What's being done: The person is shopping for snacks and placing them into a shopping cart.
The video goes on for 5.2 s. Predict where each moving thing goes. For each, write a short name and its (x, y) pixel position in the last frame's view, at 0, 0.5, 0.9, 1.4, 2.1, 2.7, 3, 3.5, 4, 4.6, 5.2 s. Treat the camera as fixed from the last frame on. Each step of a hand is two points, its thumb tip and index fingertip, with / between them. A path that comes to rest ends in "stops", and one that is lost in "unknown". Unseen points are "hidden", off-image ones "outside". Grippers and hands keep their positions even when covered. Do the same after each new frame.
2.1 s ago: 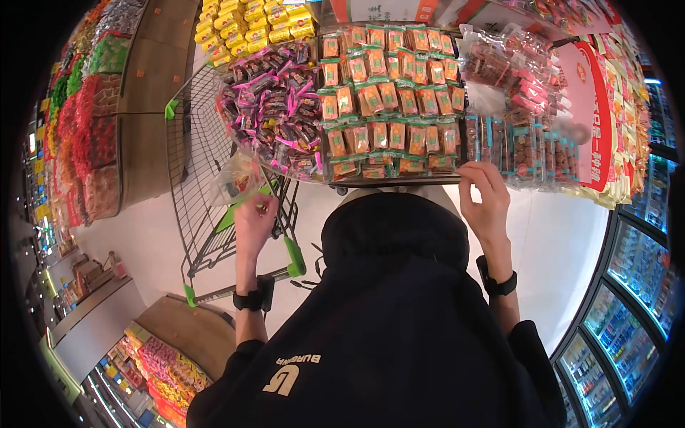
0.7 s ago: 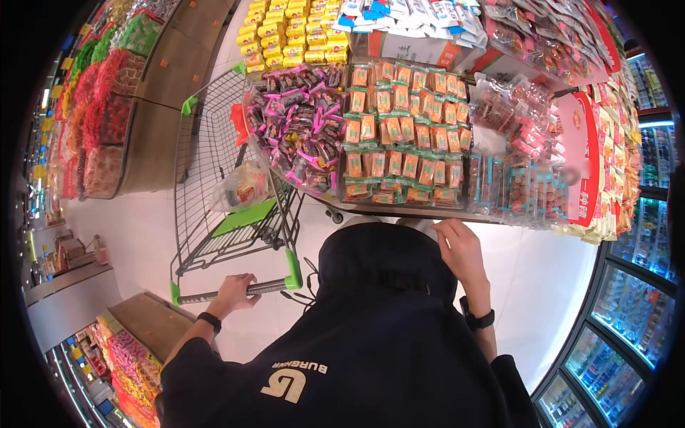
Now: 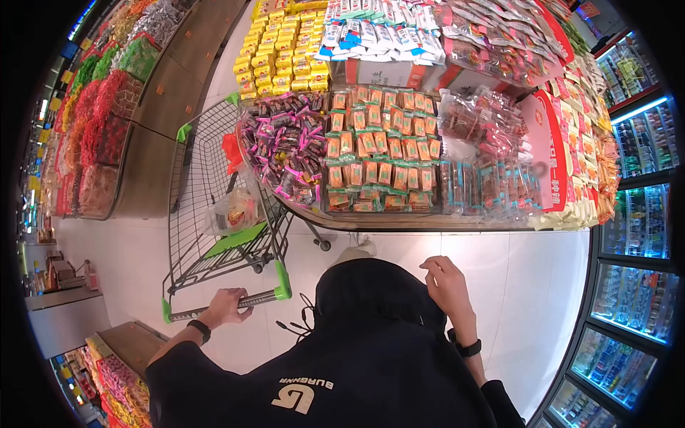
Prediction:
wire shopping cart with green trim: (219, 214) (215, 224) (217, 229) (212, 240) (197, 247) (221, 245) (223, 241) (218, 244) (231, 246) stops
clear plastic bag of snacks: (233, 214) (232, 221) (232, 225) (229, 224) (230, 234) (247, 234) stops
yellow and red rice cracker packet: hidden hidden hidden hidden (191, 248) (222, 244) (233, 243) (204, 270) (240, 313) (342, 348) (447, 356)
left hand: (250, 309)/(244, 301) (252, 311)/(243, 301) (252, 311)/(244, 301) (256, 309)/(248, 301) (232, 311)/(229, 299) (216, 316)/(216, 295) (220, 319)/(213, 293) (223, 313)/(210, 292) (251, 304)/(257, 299) (339, 332)/(346, 316) (375, 333)/(370, 327)
right hand: (431, 274)/(425, 267) (421, 316)/(416, 312) (404, 341)/(399, 336) (348, 327)/(341, 321) (220, 268)/(215, 264) (245, 237)/(245, 234) (244, 247)/(244, 238) (229, 282)/(228, 257) (260, 311)/(263, 294) (346, 339)/(357, 323) (437, 341)/(442, 328)

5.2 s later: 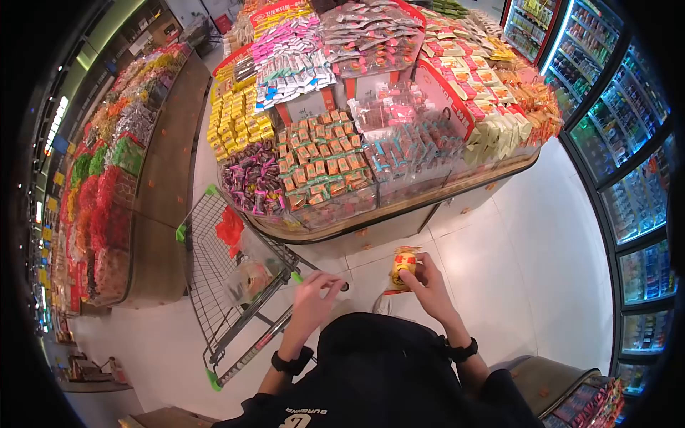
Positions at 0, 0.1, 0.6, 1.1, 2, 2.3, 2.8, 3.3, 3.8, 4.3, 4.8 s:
wire shopping cart with green trim: (236, 280) (236, 279) (235, 279) (244, 284) (289, 293) (317, 288) (370, 285) (420, 260) (449, 248) (474, 235) (483, 229)
clear plastic bag of snacks: (250, 281) (250, 281) (249, 280) (253, 281) (297, 293) (326, 291) (379, 287) (427, 267) (452, 250) (474, 236) (485, 230)
yellow and red rice cracker packet: (404, 269) (424, 266) (479, 255) (491, 192) (517, 160) (545, 153) (563, 124) (554, 109) (573, 103) stops
left hand: (343, 284)/(338, 281) (319, 291)/(305, 291) (302, 310)/(290, 309) (314, 295)/(307, 298) (385, 265)/(378, 273) (420, 250)/(413, 259) (471, 235)/(468, 241) (504, 206)/(505, 217) (510, 188)/(508, 194) (519, 171)/(519, 179) (522, 169)/(521, 175)
right hand: (402, 272)/(406, 263) (421, 266)/(426, 258) (470, 259)/(473, 254) (484, 208)/(487, 204) (510, 179)/(508, 173) (538, 172)/(535, 164) (555, 140)/(550, 130) (550, 129)/(544, 118) (569, 121)/(563, 109) stops

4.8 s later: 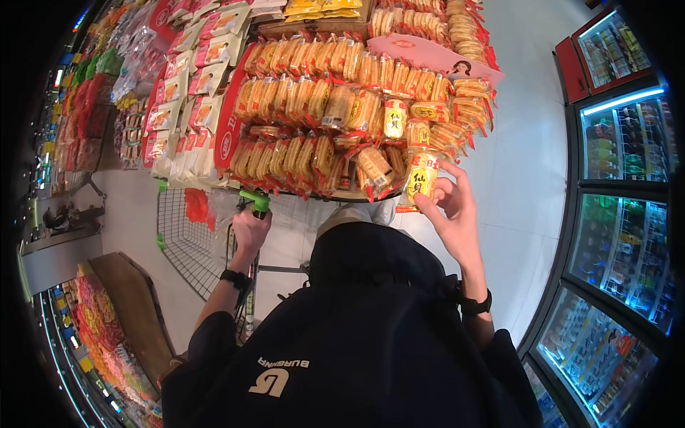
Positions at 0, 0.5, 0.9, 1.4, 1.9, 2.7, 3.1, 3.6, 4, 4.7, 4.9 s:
yellow and red rice cracker packet: (420, 181) (367, 172) (313, 157) (284, 166) (269, 173) (276, 179) (277, 177) (263, 187) (255, 194) (272, 212) (287, 209)
left hand: (266, 209)/(257, 215) (288, 190)/(284, 181) (311, 163)/(306, 152) (267, 167)/(278, 162) (256, 182)/(264, 171) (261, 189)/(257, 176) (262, 188)/(257, 174) (239, 171)/(241, 159) (230, 174)/(235, 170) (254, 193)/(258, 185) (279, 210)/(276, 205)
right hand: (416, 198)/(434, 164) (384, 175)/(367, 155) (333, 161)/(321, 156) (293, 174)/(291, 157) (281, 188)/(291, 166) (290, 199)/(293, 170) (289, 196)/(294, 163) (268, 211)/(275, 175) (263, 215)/(264, 181) (274, 220)/(283, 204) (289, 211)/(298, 198)

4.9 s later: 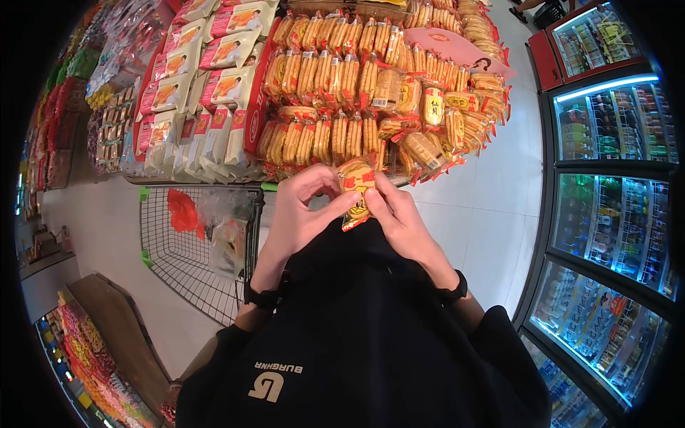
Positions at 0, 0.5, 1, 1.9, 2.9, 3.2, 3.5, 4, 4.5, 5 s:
yellow and red rice cracker packet: (356, 194) (388, 179) (423, 153) (412, 144) (418, 145) (414, 145) (421, 134) (391, 133) (385, 144) (380, 145)
yellow and red rice cracker packet: (454, 128) (454, 128) (454, 128) hidden (454, 117) (474, 111) (453, 118) (433, 122) (448, 135) (440, 132)
left hand: (353, 195)/(346, 190) (383, 183)/(382, 165) (422, 163)/(416, 137) (411, 153)/(396, 131) (417, 151)/(403, 130) (413, 152)/(398, 131) (424, 139)/(405, 118) (422, 128)/(404, 119) (422, 151)/(401, 132) (418, 150)/(393, 134)
right hand: (361, 196)/(360, 182) (385, 194)/(392, 165) (434, 153)/(436, 141) (429, 106)/(447, 84) (461, 134)/(470, 116) (480, 128)/(488, 117) (475, 146)/(483, 139) (451, 150)/(468, 135) (473, 113)/(460, 99) (478, 105)/(454, 101)

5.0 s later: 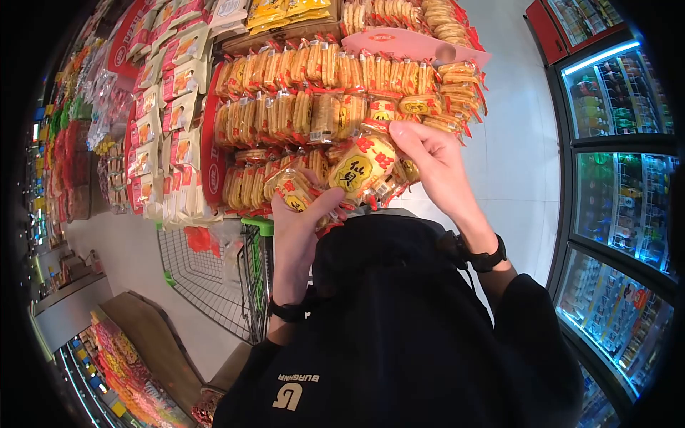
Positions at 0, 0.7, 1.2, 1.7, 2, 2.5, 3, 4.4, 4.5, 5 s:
yellow and red rice cracker packet: (361, 167) (359, 166) (413, 126) (399, 117) (392, 113) (388, 115) (402, 101) hidden hidden (392, 115)
left hand: (337, 192)/(314, 177) (337, 188)/(318, 178) (339, 189)/(330, 187) (342, 190)/(332, 186) (340, 190)/(329, 188) (337, 192)/(326, 193) (339, 194)/(329, 190) (335, 192)/(324, 193) (335, 192)/(325, 192) (322, 179)/(329, 183)
right hand: (393, 128)/(372, 127) (372, 173)/(375, 138) (419, 122)/(436, 99) (409, 110)/(427, 93) (396, 117)/(416, 99) (384, 118)/(407, 109) (396, 98)/(413, 101) (371, 118)/(406, 91) (371, 118)/(404, 92) (408, 111)/(410, 109)

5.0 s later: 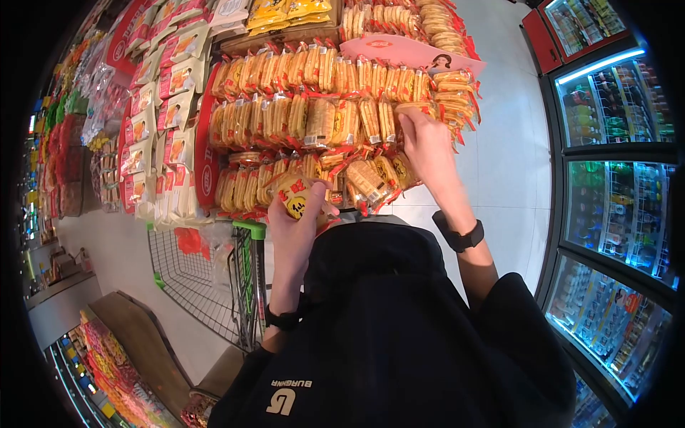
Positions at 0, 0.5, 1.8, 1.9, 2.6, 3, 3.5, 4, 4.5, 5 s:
yellow and red rice cracker packet: (296, 198) (311, 198) (253, 218) (271, 228) (300, 264) (294, 271) (293, 269) (290, 264) (322, 252) (357, 245)
left hand: (317, 183)/(323, 187) (308, 186)/(315, 178) (245, 223)/(254, 216) (262, 231)/(270, 227) (298, 272)/(298, 263) (293, 280)/(293, 270) (291, 277)/(292, 268) (287, 274)/(289, 262) (306, 260)/(306, 240) (331, 234)/(331, 211)
right hand: (403, 118)/(405, 116) (345, 205)/(341, 182) (328, 219)/(341, 206) (323, 218)/(340, 204) (330, 215)/(338, 202) (337, 214)/(338, 199) (320, 213)/(340, 194) (316, 224)/(334, 198) (312, 260)/(320, 242) (354, 255)/(365, 237)

